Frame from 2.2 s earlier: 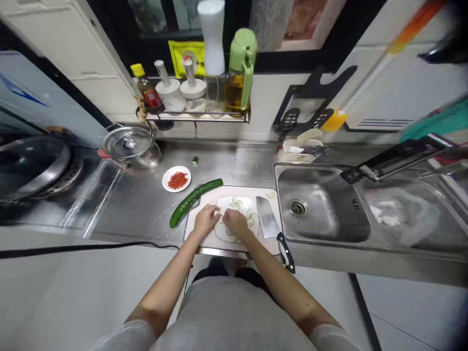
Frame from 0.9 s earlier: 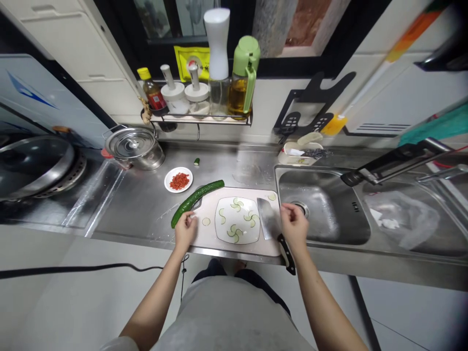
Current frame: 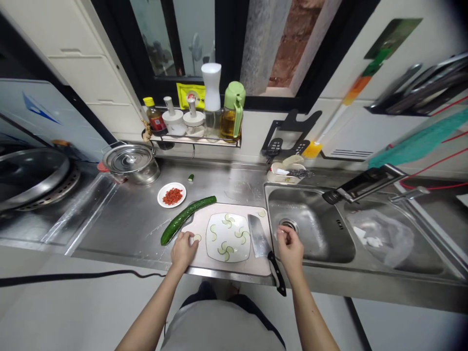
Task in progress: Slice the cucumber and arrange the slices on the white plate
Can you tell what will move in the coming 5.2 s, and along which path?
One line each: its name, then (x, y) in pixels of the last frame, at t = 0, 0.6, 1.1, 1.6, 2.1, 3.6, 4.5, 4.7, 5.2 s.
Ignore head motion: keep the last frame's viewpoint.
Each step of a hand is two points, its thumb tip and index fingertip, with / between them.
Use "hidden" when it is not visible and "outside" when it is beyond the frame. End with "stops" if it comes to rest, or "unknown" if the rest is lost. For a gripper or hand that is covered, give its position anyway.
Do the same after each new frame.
thin cucumber slice: (198, 237) (198, 238) (205, 238) (218, 244) (217, 237) (211, 231) stops
left hand: (195, 240)/(193, 237) (195, 241)/(196, 236) (206, 239)/(205, 236) (221, 245)/(216, 245) (216, 236)/(214, 240) (208, 234)/(211, 231) stops
right hand: (279, 231)/(278, 229) (262, 230)/(260, 228) (236, 241)/(234, 238) (220, 244)/(220, 247) (220, 235)/(220, 237) (215, 229)/(214, 231) stops

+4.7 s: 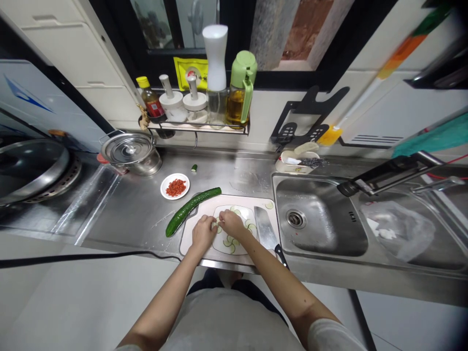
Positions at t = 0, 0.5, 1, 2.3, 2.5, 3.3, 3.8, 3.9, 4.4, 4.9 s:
left hand: (215, 226)/(216, 222) (215, 226)/(217, 225) (216, 224)/(217, 224) (215, 225)/(215, 221) (214, 227)/(214, 222) (215, 227)/(213, 224) (215, 226)/(216, 223) (212, 225)/(214, 222) (196, 224)/(195, 220) (190, 223)/(190, 220)
right hand: (221, 222)/(221, 221) (223, 222)/(222, 222) (225, 222)/(223, 222) (225, 230)/(221, 228) (223, 229)/(219, 226) (223, 230)/(219, 227) (227, 224)/(222, 220) (235, 222)/(229, 217) (295, 239)/(290, 233) (291, 237)/(286, 232)

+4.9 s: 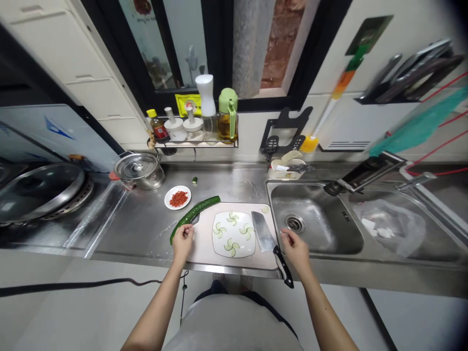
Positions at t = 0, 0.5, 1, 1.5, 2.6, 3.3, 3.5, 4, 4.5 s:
red goji berry: hidden hidden hidden hidden hidden hidden (178, 193) (218, 201) (232, 229)
left hand: (192, 228)/(191, 226) (188, 225)/(188, 223) (187, 231)/(187, 228) (188, 230)/(187, 228) (165, 203)/(164, 200) (180, 196)/(180, 195) (180, 192)/(180, 193) (218, 204)/(218, 205) (233, 230)/(232, 231)
right hand: (283, 233)/(280, 230) (254, 229)/(259, 225) (249, 228)/(255, 222) (248, 229)/(253, 222) (274, 223)/(278, 222) (281, 226)/(285, 227) (280, 226)/(283, 226) (232, 205)/(229, 206) (235, 230)/(233, 231)

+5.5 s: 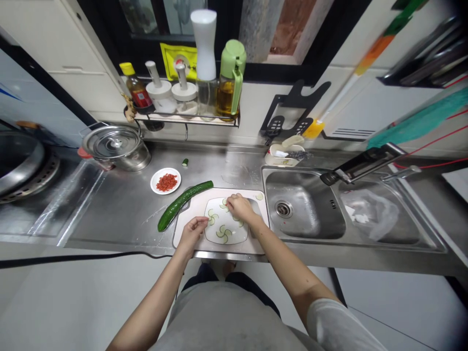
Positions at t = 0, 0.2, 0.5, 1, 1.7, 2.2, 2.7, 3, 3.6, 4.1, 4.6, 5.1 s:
red goji berry: hidden hidden hidden hidden hidden hidden hidden hidden (167, 180) (174, 176) (227, 225) (227, 229)
left hand: (209, 220)/(208, 219) (208, 220)/(208, 220) (208, 221)/(207, 220) (208, 221)/(207, 221) (206, 221)/(206, 220) (186, 207)/(185, 206) (161, 190)/(161, 189) (163, 180)/(164, 178) (167, 182)/(167, 181) (175, 176)/(175, 177) (227, 224)/(224, 226) (225, 233)/(226, 232)
right hand: (229, 203)/(229, 205) (229, 203)/(228, 204) (228, 204)/(227, 205) (229, 203)/(227, 204) (238, 194)/(236, 195) (290, 213)/(289, 210) (288, 209)/(288, 207) (287, 207)/(288, 206) (287, 211)/(288, 209) (277, 210)/(277, 210) (231, 226)/(228, 226) (230, 230)/(228, 233)

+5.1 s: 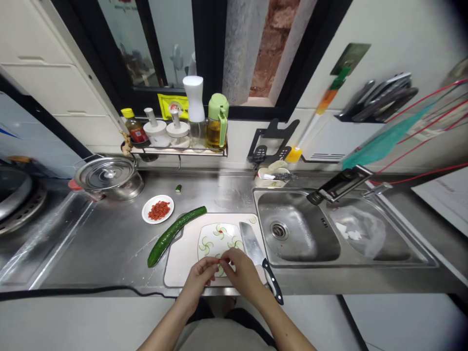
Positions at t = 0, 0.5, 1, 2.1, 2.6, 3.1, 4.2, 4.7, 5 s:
red goji berry: (220, 259) (227, 256) (235, 245) stops
left hand: (218, 264)/(220, 263) (219, 265)/(222, 260) (202, 261)/(203, 257) (201, 261)/(202, 258) (201, 262)/(202, 260) (204, 264)/(206, 262) (157, 224)/(157, 220) (149, 210)/(152, 207) (154, 210)/(154, 208)
right hand: (224, 260)/(222, 264) (230, 253)/(229, 258) (239, 243)/(238, 245) (237, 242)/(235, 244) (237, 242)/(236, 244) (237, 241)/(236, 244) (259, 235)/(259, 235) (259, 231)/(259, 231) (262, 231)/(262, 232)

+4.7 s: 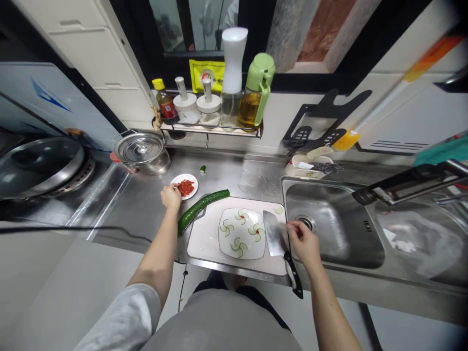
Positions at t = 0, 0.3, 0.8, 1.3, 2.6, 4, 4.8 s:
red goji berry: hidden (179, 186) (207, 196) (237, 233) (239, 247) stops
left hand: (176, 188)/(179, 186) (180, 188)/(180, 186) (208, 196)/(206, 195) (236, 232)/(235, 229) (225, 240)/(227, 236) (221, 237)/(224, 235) (180, 193)/(180, 190)
right hand: (288, 225)/(287, 224) (291, 226)/(290, 226) (273, 224)/(270, 224) (240, 234)/(238, 234) (241, 247)/(240, 249) (261, 235)/(259, 237) (282, 230)/(281, 233)

